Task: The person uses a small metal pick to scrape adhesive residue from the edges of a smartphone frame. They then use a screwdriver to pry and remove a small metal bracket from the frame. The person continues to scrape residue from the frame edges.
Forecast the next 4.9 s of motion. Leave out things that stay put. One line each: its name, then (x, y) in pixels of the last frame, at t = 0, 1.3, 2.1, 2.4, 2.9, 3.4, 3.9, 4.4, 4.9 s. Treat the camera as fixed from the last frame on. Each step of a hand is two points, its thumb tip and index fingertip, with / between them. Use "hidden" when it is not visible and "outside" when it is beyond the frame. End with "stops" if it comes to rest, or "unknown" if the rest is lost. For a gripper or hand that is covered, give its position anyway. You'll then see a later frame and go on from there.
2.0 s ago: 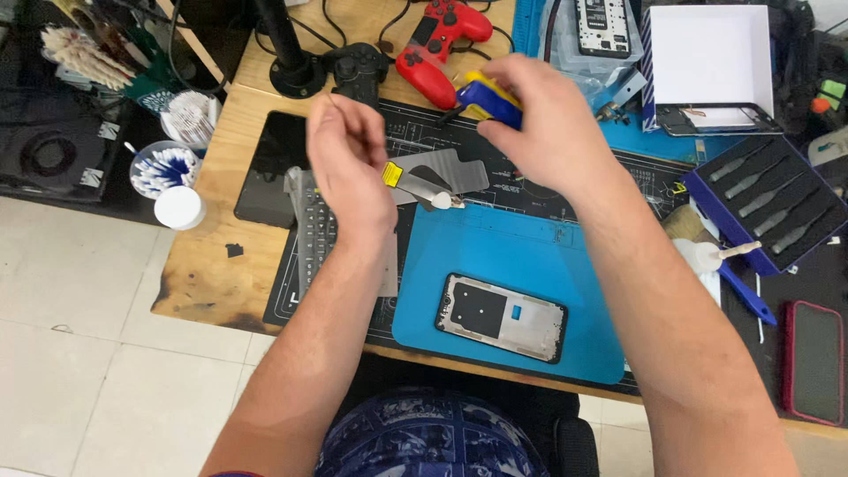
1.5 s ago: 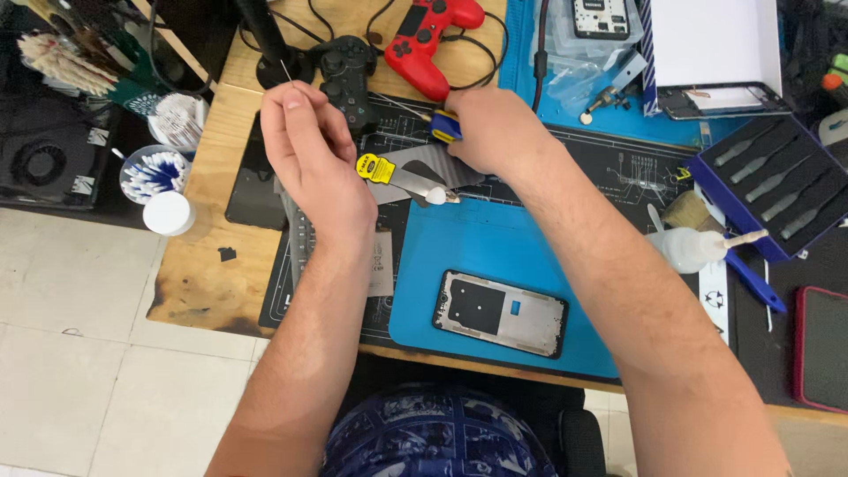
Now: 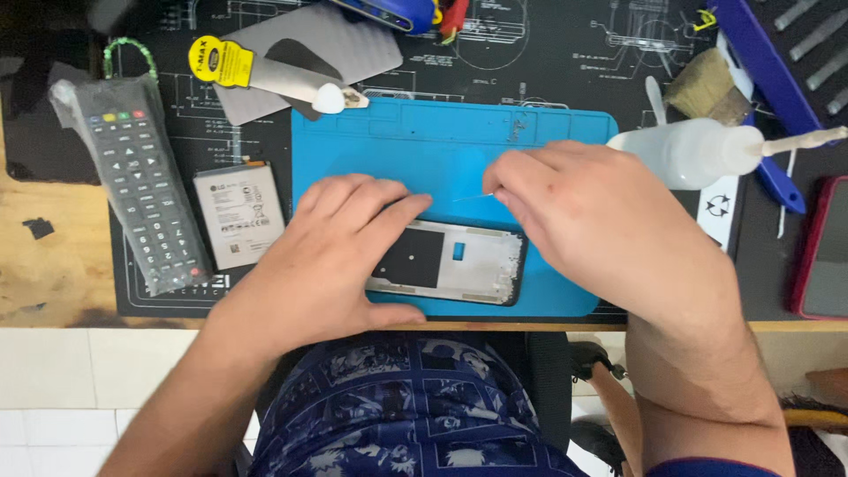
smartphone frame: (435, 261) (426, 268) (423, 266) (422, 266) (422, 261) stops
thin metal pick: (474, 196) (472, 222) (463, 223) (470, 223) (458, 222) (456, 222) (450, 221) (433, 221) (431, 220)
left hand: (418, 331)/(424, 201) (426, 314)/(412, 223) (424, 315)/(413, 223) (424, 316)/(410, 226) (425, 319)/(409, 228) (424, 319)/(409, 226) (422, 321)/(383, 250) (425, 320)/(375, 255) (423, 324)/(366, 260)
right hand: (505, 193)/(511, 198) (493, 228)/(489, 227) (483, 231)/(483, 231) (494, 230)/(493, 231) (485, 228)/(486, 234) (478, 227)/(485, 238) (474, 226)/(479, 236) (457, 230)/(454, 229) (463, 225)/(466, 238)

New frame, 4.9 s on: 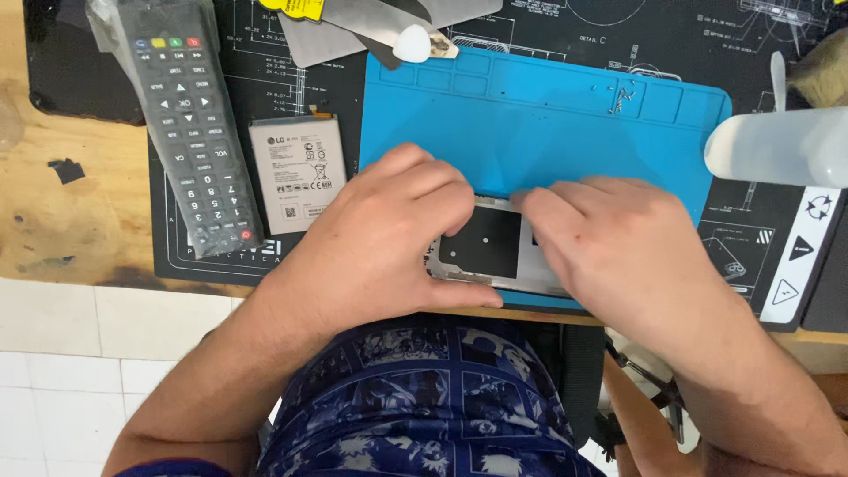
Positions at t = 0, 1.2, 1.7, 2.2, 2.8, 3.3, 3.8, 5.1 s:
thin metal pick: (506, 199) (513, 198) hidden hidden (495, 195) (489, 194) hidden (546, 203)
left hand: (495, 314)/(442, 240) (495, 311)/(449, 221) (497, 309)/(454, 214) (498, 310)/(454, 207) (497, 311)/(451, 209) (495, 311)/(452, 208) (499, 312)/(448, 212) (499, 313)/(460, 225)
right hand: (543, 207)/(545, 223) (554, 206)/(545, 220) (509, 200)/(502, 212) (519, 205)/(514, 221) (537, 200)/(515, 206) (510, 193)/(511, 196) (511, 201)/(513, 203) (573, 196)/(571, 214)

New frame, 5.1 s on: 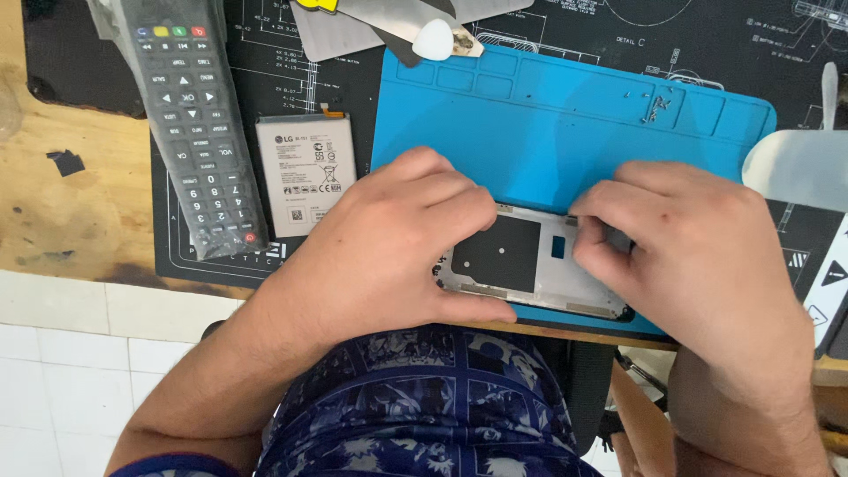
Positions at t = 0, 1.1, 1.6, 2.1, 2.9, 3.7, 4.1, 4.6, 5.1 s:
thin metal pick: (564, 215) (510, 205) (508, 206) (511, 206) (513, 206) (520, 207) stops
left hand: (510, 333)/(474, 238) (502, 327)/(474, 222) (502, 329)/(481, 215) stops
right hand: (594, 209)/(591, 228) (545, 195)/(538, 216) (538, 198)/(529, 216) (543, 193)/(530, 209) (545, 196)/(532, 212) (552, 198)/(542, 215) stops

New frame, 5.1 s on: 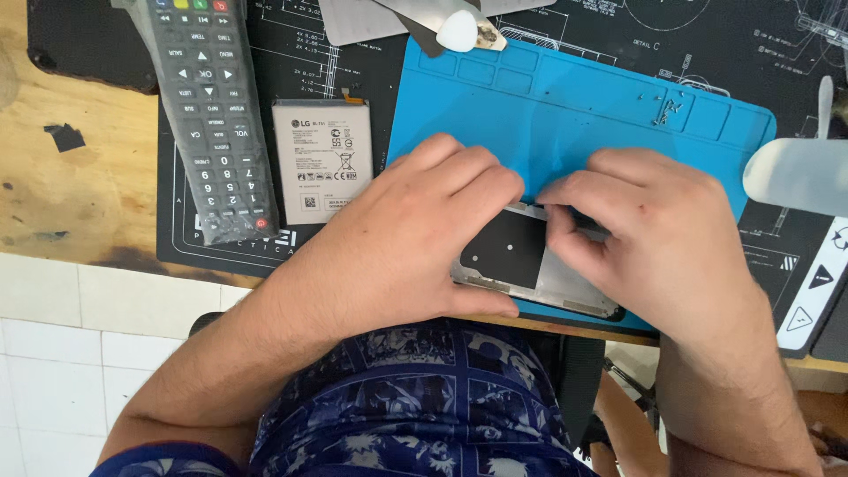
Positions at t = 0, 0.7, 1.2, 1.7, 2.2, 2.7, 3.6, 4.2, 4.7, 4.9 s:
thin metal pick: (533, 204) (532, 204) (538, 205) (525, 224) (590, 178) (549, 195) (520, 202) (512, 202) (513, 201) (502, 200)
left hand: (508, 327)/(504, 207) (509, 324)/(507, 207) (505, 326)/(507, 208) (528, 232)/(497, 229) (462, 149)/(473, 136) (511, 294)/(498, 188) (497, 307)/(487, 196) stops
right hand: (565, 193)/(556, 209) (557, 197)/(569, 224) (562, 202)/(559, 212) (545, 223)/(538, 228) (618, 176)/(601, 187) (575, 204)/(567, 202) (544, 208)/(542, 205) (536, 205)/(535, 213) (539, 208)/(544, 218) (524, 211)/(527, 212)

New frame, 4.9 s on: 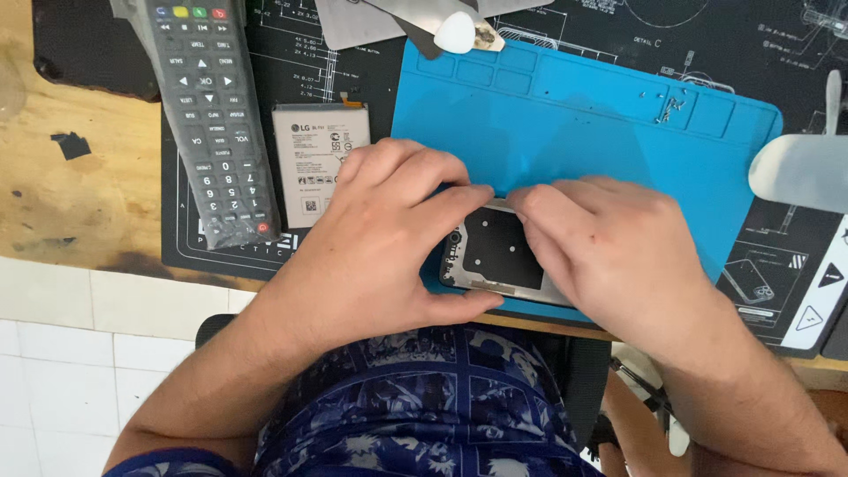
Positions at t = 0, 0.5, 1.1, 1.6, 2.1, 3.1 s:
thin metal pick: (504, 200) (513, 201) (489, 197) (476, 197) (468, 195) (534, 295)
left hand: (495, 305)/(486, 194) (496, 308)/(491, 187) (490, 310)/(482, 128) (487, 312)/(480, 127) (486, 311)/(483, 130) (458, 292)/(490, 197)
right hand: (526, 210)/(529, 212) (540, 205)/(541, 222) (515, 201)/(513, 212) (506, 201)/(504, 211) (492, 196)/(493, 202) (562, 301)/(553, 309)

